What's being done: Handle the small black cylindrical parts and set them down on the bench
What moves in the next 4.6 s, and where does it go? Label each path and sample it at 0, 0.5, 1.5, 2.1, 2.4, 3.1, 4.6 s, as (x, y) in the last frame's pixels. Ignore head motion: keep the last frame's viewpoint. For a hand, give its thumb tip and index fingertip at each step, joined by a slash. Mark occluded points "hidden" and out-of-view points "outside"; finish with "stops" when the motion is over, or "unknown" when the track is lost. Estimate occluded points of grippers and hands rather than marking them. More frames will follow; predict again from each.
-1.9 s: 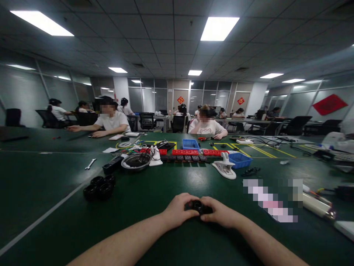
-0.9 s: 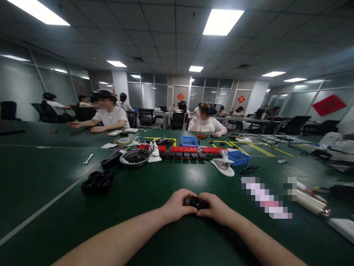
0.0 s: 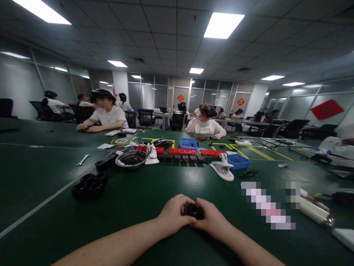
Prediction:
right hand: (192, 223)/(196, 214) (194, 225)/(192, 214) (197, 221)/(194, 215) (193, 229)/(191, 208) (198, 221)/(197, 215) (188, 221)/(193, 209) (190, 221)/(196, 213)

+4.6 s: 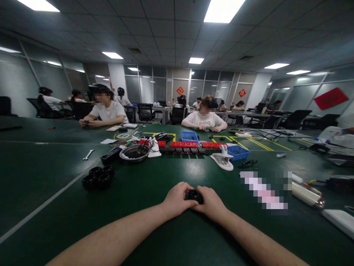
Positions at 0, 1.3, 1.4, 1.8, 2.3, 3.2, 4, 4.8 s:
left hand: (196, 204)/(193, 193) (195, 205)/(200, 192) (195, 207)/(200, 194) (194, 203)/(194, 193) (195, 205)/(200, 193) (195, 205)/(200, 193) (195, 203)/(198, 193) (194, 201)/(195, 191)
right hand: (192, 205)/(198, 199) (198, 208)/(192, 198) (199, 208)/(194, 202) (193, 203)/(196, 200) (199, 206)/(197, 202) (197, 208)/(197, 202) (198, 206)/(198, 202) (194, 207)/(193, 194)

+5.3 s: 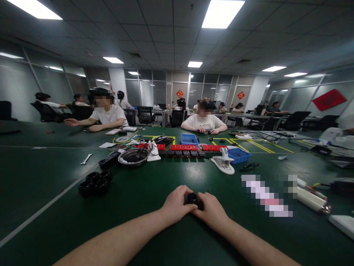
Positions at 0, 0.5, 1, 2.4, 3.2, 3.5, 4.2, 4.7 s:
right hand: (193, 209)/(199, 207) (194, 213)/(195, 207) (190, 216)/(193, 202) (196, 215)/(199, 209) (199, 214)/(197, 207) (193, 209)/(198, 206) (198, 211)/(195, 207) (193, 207)/(198, 204)

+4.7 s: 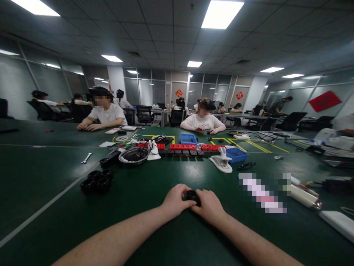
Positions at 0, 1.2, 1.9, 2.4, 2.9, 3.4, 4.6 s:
right hand: (192, 204)/(197, 201) (194, 206)/(192, 201) (193, 211)/(191, 197) (190, 206)/(197, 202) (196, 209)/(193, 202) (191, 212)/(195, 200) (195, 211)/(198, 206)

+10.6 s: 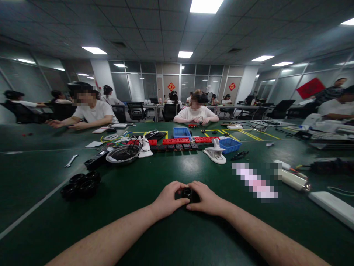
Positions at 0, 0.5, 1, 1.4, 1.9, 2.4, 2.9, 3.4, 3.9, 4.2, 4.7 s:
right hand: (188, 209)/(186, 193) (189, 207)/(192, 198) (191, 207)/(186, 197) (186, 205)/(192, 197) (191, 206)/(188, 199) (185, 204)/(191, 197) (192, 203)/(190, 197) (187, 209)/(187, 193) (187, 204)/(192, 197) (187, 210)/(187, 194) (189, 210)/(192, 200)

